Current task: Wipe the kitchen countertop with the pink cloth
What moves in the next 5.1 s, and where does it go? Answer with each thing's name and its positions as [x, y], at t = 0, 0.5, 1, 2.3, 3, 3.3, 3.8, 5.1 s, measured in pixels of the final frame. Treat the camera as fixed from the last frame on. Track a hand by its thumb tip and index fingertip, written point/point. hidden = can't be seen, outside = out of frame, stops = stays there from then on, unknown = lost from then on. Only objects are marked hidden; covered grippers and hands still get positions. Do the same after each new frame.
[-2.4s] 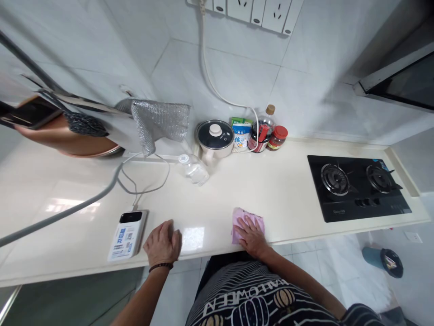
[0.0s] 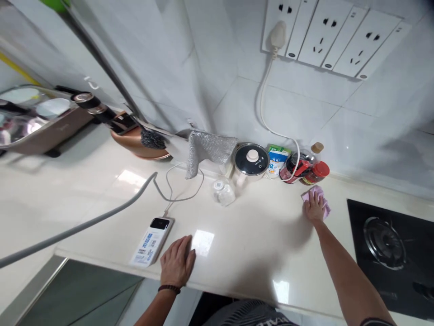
pink cloth: [316, 200] [244, 212] [318, 244] [277, 257] [330, 286] [273, 265] [313, 276] [264, 255]
clear plastic bottle: [224, 192] [224, 192] [224, 192] [224, 192] [224, 192] [224, 192] hidden [211, 199]
left hand: [190, 250]/[189, 237] [190, 250]/[191, 237] [191, 251]/[194, 238] [193, 251]/[194, 238] [213, 232]/[201, 216] [229, 205]/[210, 185] unknown
right hand: [307, 200]/[310, 192] [236, 222]/[233, 208] [306, 236]/[312, 226] [266, 263]/[268, 244] [318, 274]/[323, 262] [266, 277]/[264, 257] [314, 274]/[312, 266] [268, 266]/[261, 251]

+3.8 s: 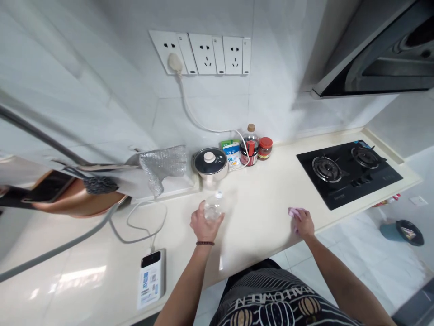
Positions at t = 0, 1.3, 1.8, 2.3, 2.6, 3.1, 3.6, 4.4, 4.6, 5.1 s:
pink cloth: [296, 216] [258, 226] [257, 200] [229, 189] [264, 176] [228, 192] [275, 185] [240, 221] [288, 200] [263, 217]
right hand: [296, 215]/[294, 211] [264, 231]/[255, 225] [261, 205]/[254, 200] [233, 196]/[223, 193] [262, 182]/[258, 175] [230, 201]/[220, 195] [274, 193]/[270, 184] [245, 232]/[233, 225] [287, 210]/[283, 199] [262, 230]/[257, 218]

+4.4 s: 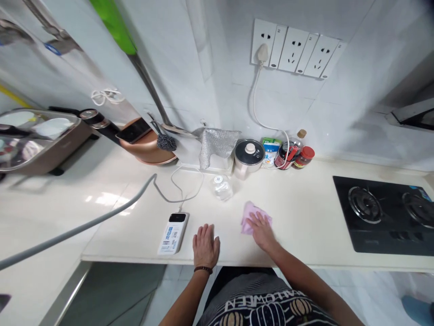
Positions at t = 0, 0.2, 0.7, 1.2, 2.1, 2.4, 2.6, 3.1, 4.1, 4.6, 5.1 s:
pink cloth: [255, 218] [309, 219] [279, 225] [302, 239] [311, 245] [328, 245] [327, 244] [313, 245] [324, 236] [317, 241] [303, 193]
clear plastic bottle: [222, 187] [222, 187] [222, 187] [222, 187] [222, 187] [222, 187] [222, 187] [222, 187] [286, 214] [278, 193] [258, 198]
right hand: [257, 230]/[248, 219] [304, 229]/[303, 215] [274, 237]/[272, 223] [295, 249]/[294, 234] [303, 252]/[304, 239] [318, 246]/[322, 237] [317, 245]/[321, 236] [303, 252]/[306, 239] [319, 246]/[317, 233] [314, 254]/[306, 239] [299, 203]/[294, 193]

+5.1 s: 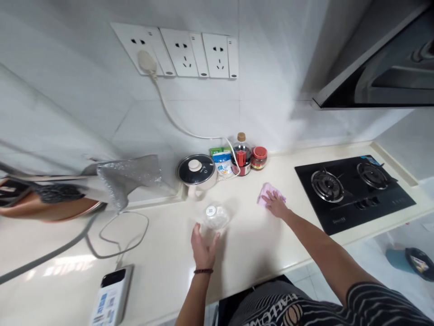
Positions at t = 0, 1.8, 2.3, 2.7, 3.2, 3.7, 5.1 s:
pink cloth: [270, 195] [287, 160] [290, 178] [315, 241] [295, 193] [246, 203] [316, 233]
right hand: [268, 206]/[262, 196] [283, 164]/[282, 159] [288, 185]/[285, 178] [309, 252]/[307, 238] [291, 198]/[289, 191] [243, 217]/[235, 206] [311, 239]/[310, 227]

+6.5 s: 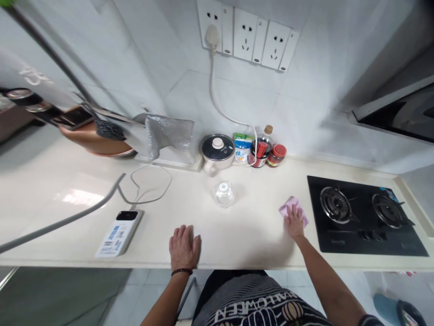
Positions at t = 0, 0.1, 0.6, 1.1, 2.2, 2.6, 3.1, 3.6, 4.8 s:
pink cloth: [293, 211] [299, 203] [247, 179] [275, 197] [268, 252] [266, 252] [269, 252] [252, 238] [219, 179]
clear plastic bottle: [224, 193] [224, 193] [224, 193] [224, 193] [219, 191] [222, 213] [210, 188] [187, 186] [189, 186]
left hand: [196, 236]/[191, 226] [195, 237]/[191, 226] [194, 238]/[190, 228] [195, 238]/[190, 226] [223, 201]/[213, 181] [216, 221]/[225, 201] [215, 200]/[206, 179] [197, 197]/[176, 183] [162, 244]/[161, 231]
right hand: [287, 216]/[287, 206] [291, 206]/[293, 198] [240, 189]/[238, 180] [269, 204]/[268, 195] [268, 247]/[265, 242] [268, 245]/[266, 243] [268, 245]/[266, 243] [252, 247]/[249, 242] [218, 183]/[212, 179]

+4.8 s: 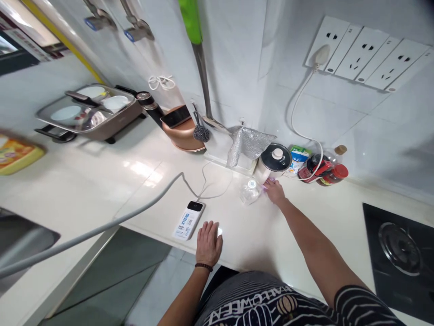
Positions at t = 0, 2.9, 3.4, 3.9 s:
pink cloth: [269, 186] [303, 253] [324, 222] [270, 223]
right hand: [268, 189]/[261, 183] [295, 263]/[292, 249] [314, 221]/[320, 216] [273, 229]/[272, 219]

